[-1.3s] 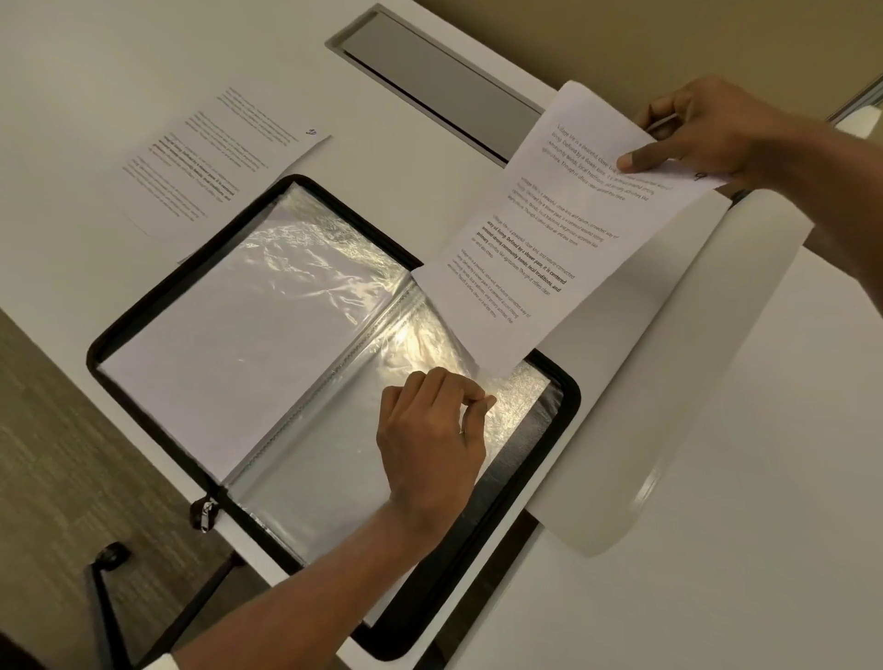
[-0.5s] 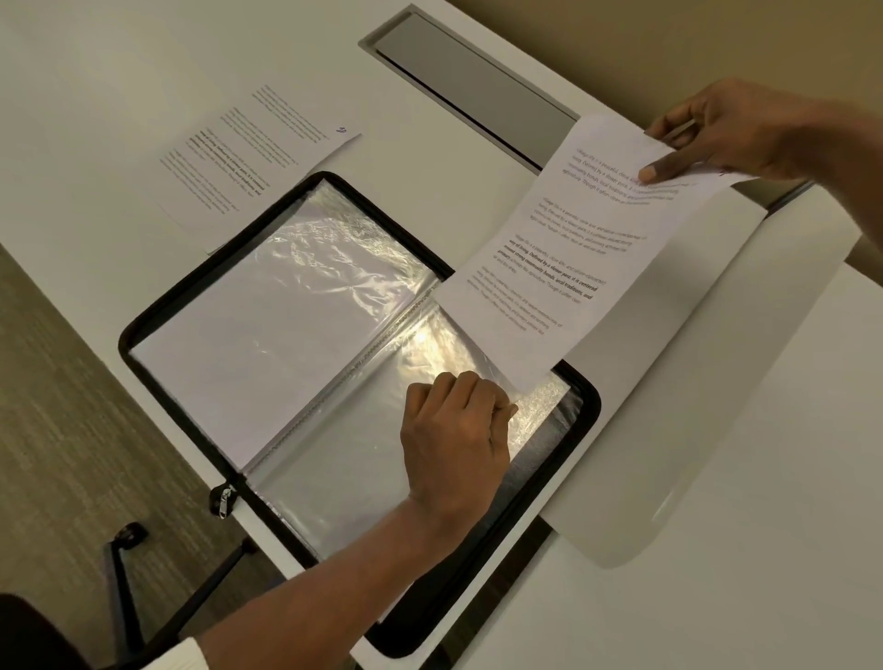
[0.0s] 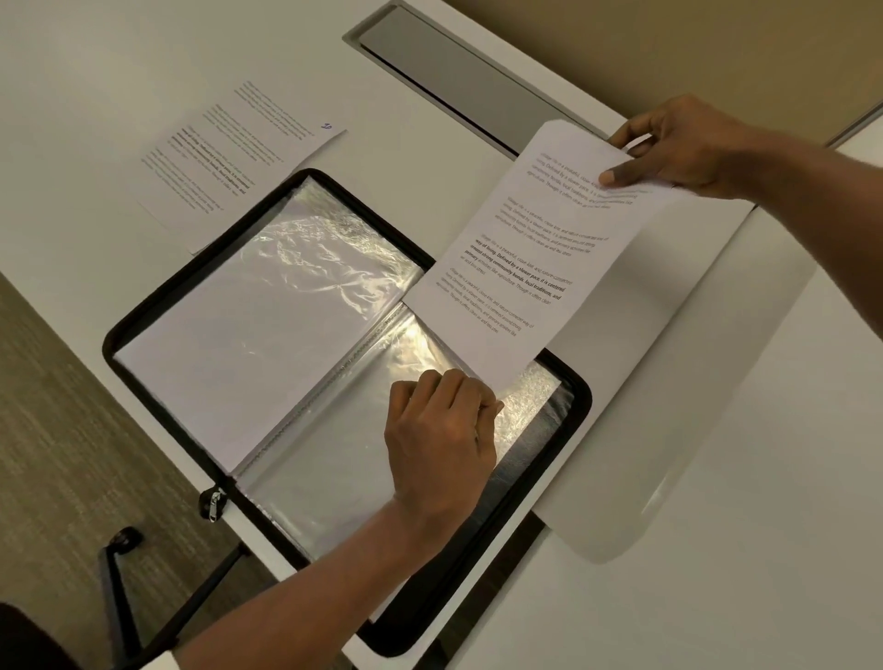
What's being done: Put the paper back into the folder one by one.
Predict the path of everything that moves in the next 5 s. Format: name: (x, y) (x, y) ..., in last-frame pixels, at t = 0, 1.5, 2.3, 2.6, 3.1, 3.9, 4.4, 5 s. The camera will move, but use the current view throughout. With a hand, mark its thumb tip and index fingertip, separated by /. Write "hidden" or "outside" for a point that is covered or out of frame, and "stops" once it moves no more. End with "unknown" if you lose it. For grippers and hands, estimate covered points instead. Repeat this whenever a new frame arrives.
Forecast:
printed paper sheet numbered 9: (538, 253) (601, 239) (557, 245) (540, 256) (537, 248) (536, 276) (533, 271) (528, 273)
left hand: (493, 396)/(479, 396) (481, 394)/(470, 396) (479, 396)/(468, 395) (479, 396)/(469, 394) (477, 395)/(465, 392) (549, 467)/(510, 375) (552, 364)/(537, 343) (552, 362)/(558, 346)
right hand: (607, 187)/(606, 163) (657, 169)/(657, 150) (623, 183)/(617, 155) (605, 206)/(598, 178) (599, 194)/(598, 160) (588, 232)/(581, 218) (584, 230)/(577, 215) (579, 227)/(574, 214)

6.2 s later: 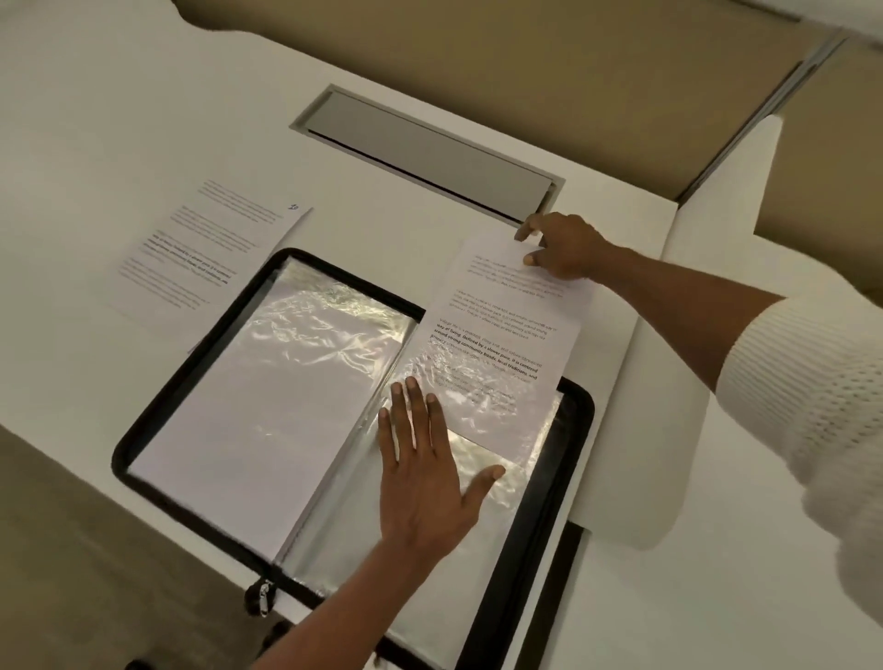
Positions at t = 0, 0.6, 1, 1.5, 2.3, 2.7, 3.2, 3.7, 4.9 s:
printed paper sheet numbered 9: (494, 338) (463, 404) (441, 451) (420, 482) (417, 497) (425, 506) (415, 514) (244, 466) hidden
clear plastic folder sleeve: (421, 490) (421, 490) (421, 490) (421, 490) (421, 490) (421, 490) (428, 495) (276, 446) (290, 396)
left hand: (498, 462)/(427, 393) (498, 476)/(427, 400) (494, 473)/(429, 407) (490, 472)/(431, 412) (482, 471)/(425, 414) (460, 465)/(427, 417) (394, 449)/(377, 433) (139, 376)/(230, 424) (146, 411)/(131, 430)
right hand: (523, 262)/(520, 242) (511, 308)/(493, 303) (500, 340)/(484, 335) (471, 368)/(479, 367) (469, 388)/(504, 380) (479, 407)/(527, 363) (429, 488)/(448, 447) (195, 530)/(239, 452) (202, 487)/(228, 461)

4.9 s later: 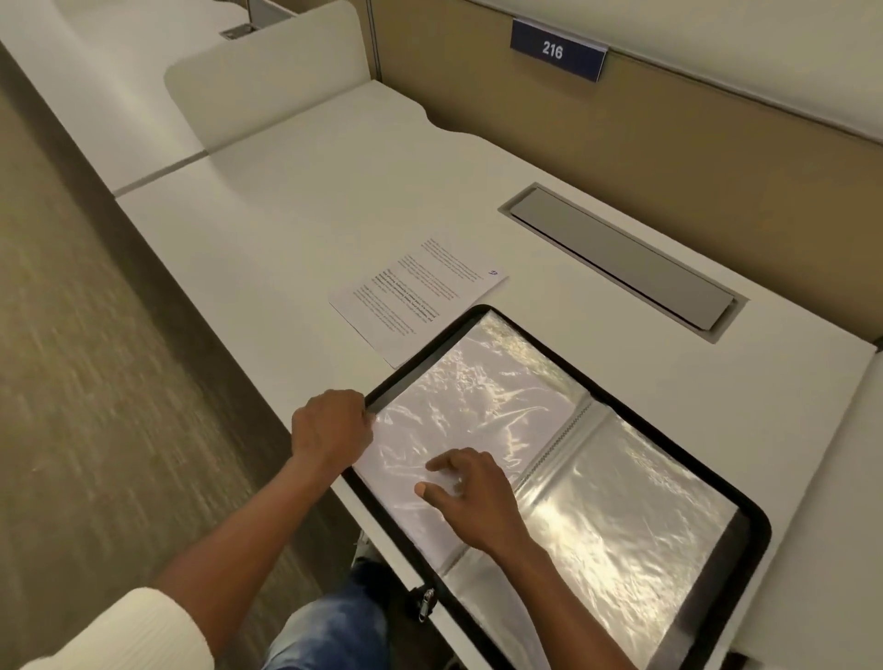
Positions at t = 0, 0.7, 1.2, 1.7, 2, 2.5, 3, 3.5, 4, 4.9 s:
printed paper sheet numbered 10: (417, 293) (415, 287) (403, 283) (397, 260) (429, 342) (529, 478) (554, 534) (649, 490) (737, 410) (785, 350)
left hand: (369, 407)/(355, 419) (377, 273)/(350, 266) (385, 266)/(366, 266) (366, 229)/(361, 218) (395, 297)/(416, 301) (491, 422)/(488, 414) (502, 485)/(499, 480) (520, 464)/(515, 464) (599, 521)/(585, 490) (697, 510)/(689, 507)
right hand: (415, 482)/(425, 467) (381, 329)/(412, 309) (373, 327)/(404, 312) (420, 276)/(419, 293) (460, 348)/(478, 341) (612, 495)/(624, 482) (662, 508)/(682, 485) (721, 446)/(736, 438) (822, 371)/(835, 364) (863, 304)/(870, 299)

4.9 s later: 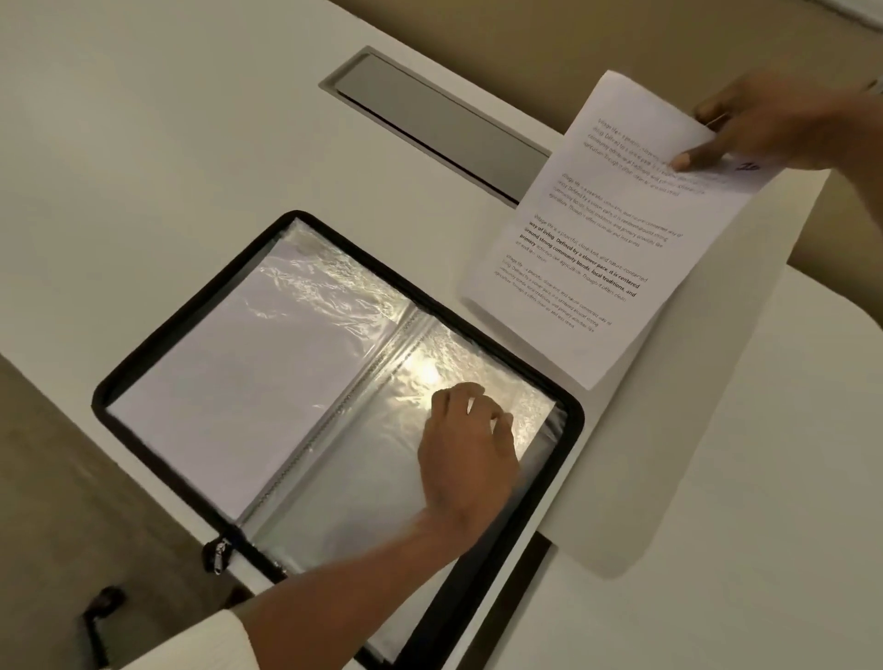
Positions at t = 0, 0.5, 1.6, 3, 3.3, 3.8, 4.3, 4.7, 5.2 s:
printed paper sheet numbered 10: (610, 232) (598, 233) (524, 280) (509, 288) (508, 288) (504, 302) stops
left hand: (505, 416)/(499, 413) (480, 408)/(464, 411) (484, 413)/(463, 419) (478, 411)/(462, 417) (477, 410)/(462, 417) (484, 411)/(465, 417) (525, 475)/(488, 415) (542, 395)/(516, 379) (540, 407)/(541, 387)
right hand: (671, 167)/(679, 160) (647, 186)/(644, 180) (577, 234)/(567, 218) (562, 233)/(556, 209) (561, 235)/(557, 209) (546, 244)/(543, 216) (553, 248)/(549, 224) stops

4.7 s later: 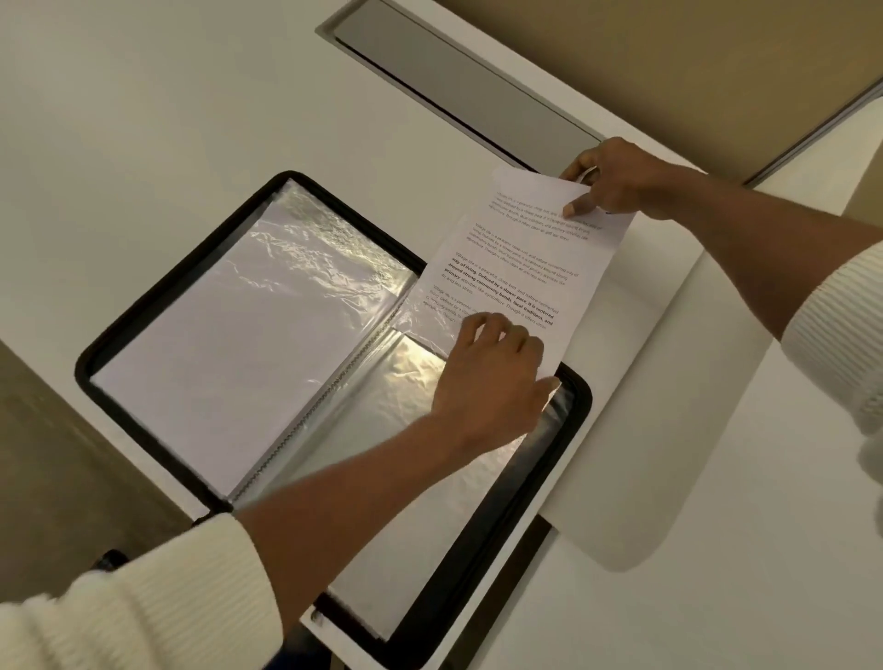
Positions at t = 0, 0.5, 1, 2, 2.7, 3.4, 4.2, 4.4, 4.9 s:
printed paper sheet numbered 10: (513, 276) (517, 280) (515, 276) (530, 275) (524, 291) (488, 325) (434, 388) (421, 406) (400, 425)
left hand: (550, 377)/(523, 358) (547, 388)/(549, 368) (566, 384)/(562, 358) (558, 372)/(555, 357) (467, 357)/(436, 296) (473, 398)/(425, 305) (476, 409)/(430, 315) (474, 411)/(431, 315) (468, 414)/(429, 320)
right hand: (564, 218)/(563, 192) (565, 224)/(562, 199) (565, 217)/(563, 196) (587, 230)/(582, 217) (579, 209)/(565, 197) (572, 242)/(558, 230) (519, 292)/(504, 281) (506, 308)/(490, 297) (485, 325)/(479, 311)

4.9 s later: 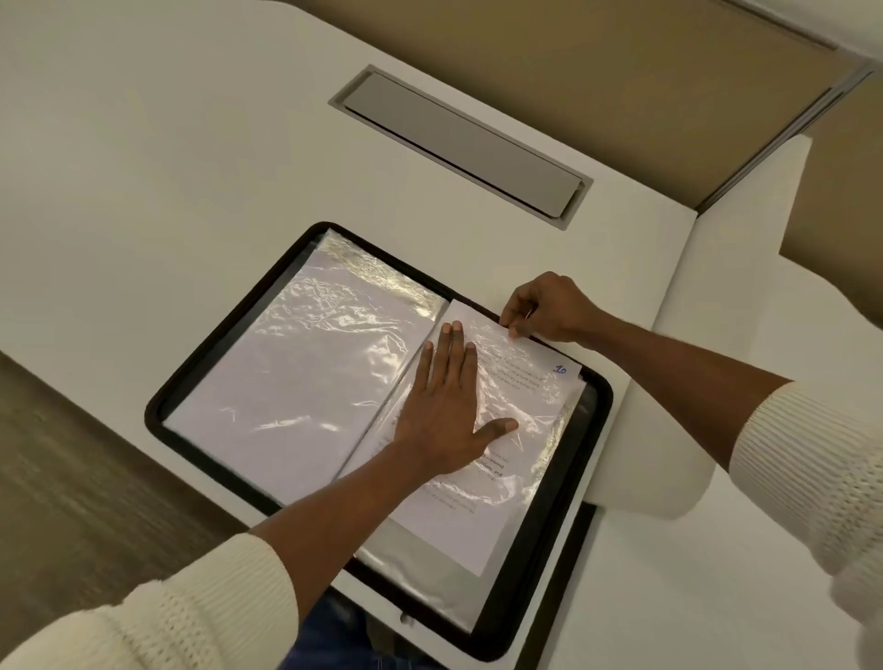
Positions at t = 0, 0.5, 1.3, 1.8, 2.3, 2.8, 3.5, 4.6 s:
printed paper sheet numbered 10: (464, 431) (448, 475) (452, 473) (443, 471) stops
clear plastic folder sleeve: (308, 370) (308, 370) (308, 370) (308, 370) (308, 370) (308, 370) (321, 369) (316, 399)
left hand: (517, 416)/(468, 340) (514, 423)/(471, 343) (502, 434)/(471, 346) (455, 409)/(463, 346) (468, 429)/(461, 349) (434, 387)/(408, 332) (307, 358)/(230, 331) (350, 367)/(328, 356)
right hand: (514, 340)/(509, 328) (502, 348)/(492, 351) (523, 367)/(522, 348) (458, 397)/(488, 358) (480, 420)/(531, 384) (497, 439)/(557, 409) (294, 483)/(344, 413) (309, 386)/(360, 368)

